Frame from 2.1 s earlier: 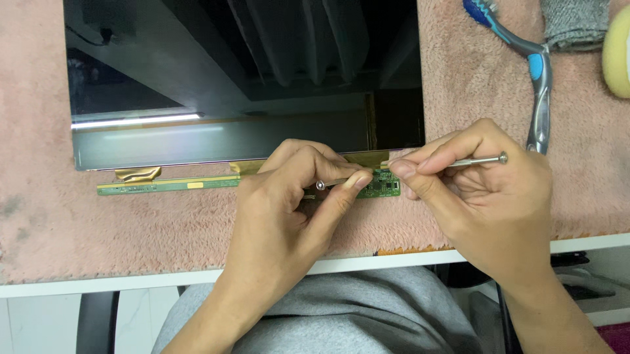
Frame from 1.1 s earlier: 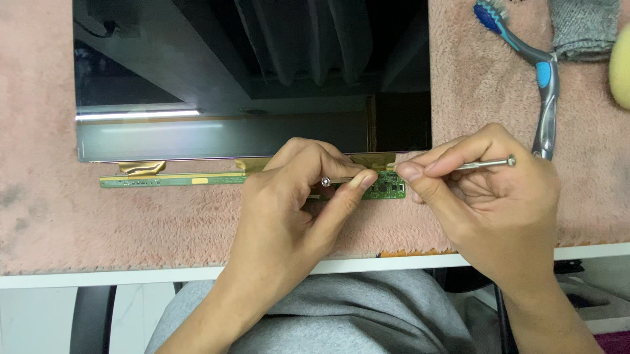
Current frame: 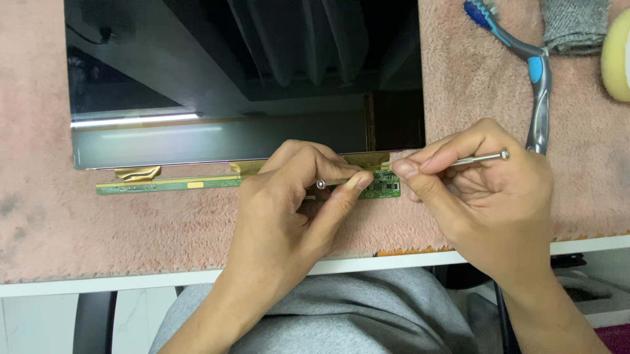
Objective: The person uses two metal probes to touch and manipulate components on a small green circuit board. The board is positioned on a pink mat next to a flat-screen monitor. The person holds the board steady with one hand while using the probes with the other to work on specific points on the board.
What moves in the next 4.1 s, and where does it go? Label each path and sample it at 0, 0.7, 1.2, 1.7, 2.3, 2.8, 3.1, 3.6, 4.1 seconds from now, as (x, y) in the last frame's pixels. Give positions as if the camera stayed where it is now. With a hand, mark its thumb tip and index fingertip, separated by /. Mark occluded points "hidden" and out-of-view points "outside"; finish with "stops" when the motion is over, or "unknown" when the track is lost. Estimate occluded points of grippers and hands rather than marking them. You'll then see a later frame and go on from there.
small silver precision screwdriver: (337, 182) (337, 183) (337, 182) (335, 179) (332, 199) (335, 225) (338, 212) (336, 214) (351, 220)
small silver precision screwdriver: (455, 162) (455, 162) (454, 161) (459, 160) (454, 155) (454, 159) (459, 167) (472, 192) (469, 192)
left hand: (364, 181)/(350, 187) (364, 181)/(351, 187) (364, 182)/(350, 188) (361, 178)/(346, 189) (359, 201)/(348, 205) (363, 225)/(356, 218) (363, 210)/(356, 209) (363, 210)/(344, 218) (378, 209)/(362, 214)
right hand: (402, 166)/(427, 169) (402, 167)/(427, 168) (403, 166)/(426, 168) (405, 168)/(427, 171) (404, 163)/(427, 167) (404, 165)/(429, 171) (406, 174)/(429, 178) (420, 189)/(455, 192) (417, 187)/(451, 194)

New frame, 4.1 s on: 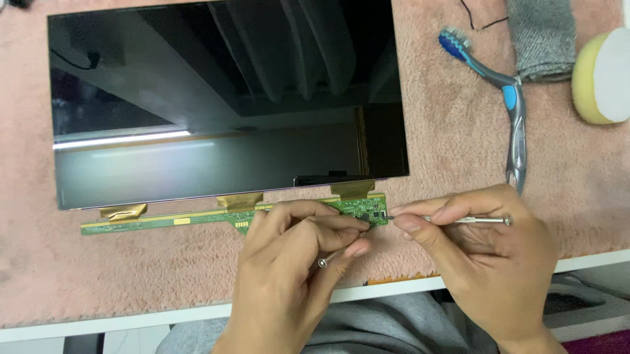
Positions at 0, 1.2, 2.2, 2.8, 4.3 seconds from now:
small silver precision screwdriver: (339, 253) (338, 250) (339, 249) (337, 246) (326, 236)
left hand: (365, 242)/(350, 246) (364, 243)/(349, 247) (365, 242)/(352, 242) (364, 238)/(353, 239) (354, 231)/(350, 231)

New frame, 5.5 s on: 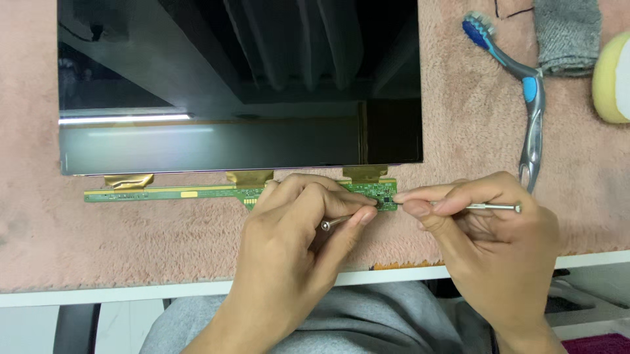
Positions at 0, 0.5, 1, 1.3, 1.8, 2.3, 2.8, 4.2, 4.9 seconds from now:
right hand: (413, 202)/(438, 214) (412, 205)/(436, 215) (406, 196)/(436, 207) (408, 200)/(437, 210) (405, 201)/(434, 210) (409, 199)/(433, 209) (408, 193)/(434, 206) (407, 192)/(432, 201) (408, 192)/(431, 201)

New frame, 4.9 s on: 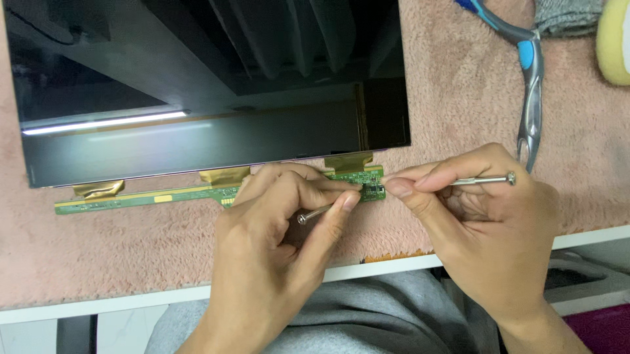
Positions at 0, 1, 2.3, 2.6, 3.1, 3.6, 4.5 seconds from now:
left hand: (350, 199)/(339, 214) (351, 206)/(338, 220) (356, 206)/(351, 210) (359, 205)/(353, 210) (353, 208)/(347, 209) (358, 206)/(348, 213) (360, 208)/(351, 216)
right hand: (394, 179)/(419, 187) (396, 184)/(430, 185) (398, 184)/(447, 182) (395, 183)/(444, 185) (401, 185)/(447, 178) (399, 181)/(444, 182) (402, 182)/(442, 189)

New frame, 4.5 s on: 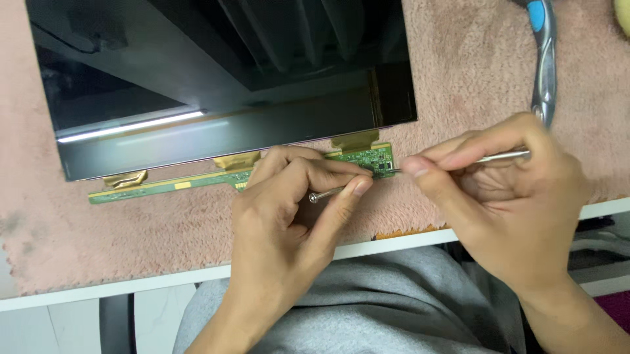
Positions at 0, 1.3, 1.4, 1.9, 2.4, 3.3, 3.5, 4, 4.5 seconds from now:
small silver precision screwdriver: (331, 192) (326, 193) (327, 194) (330, 194) (331, 192) (328, 195) (329, 194) (327, 192) (317, 191)
left hand: (365, 184)/(356, 192) (359, 185)/(348, 196) (360, 185)/(348, 197) (362, 186)/(348, 199) (362, 186)/(355, 194) (359, 186)/(350, 195) (361, 186)/(350, 197) (359, 184)/(345, 199) (351, 182)/(345, 191)
right hand: (408, 158)/(449, 162) (408, 157)/(446, 160) (407, 158)/(443, 163) (403, 161)/(439, 166) (400, 159)/(440, 166) (398, 160)/(436, 168) (398, 163)/(432, 166) (401, 160)/(434, 165) (410, 159)/(445, 160)

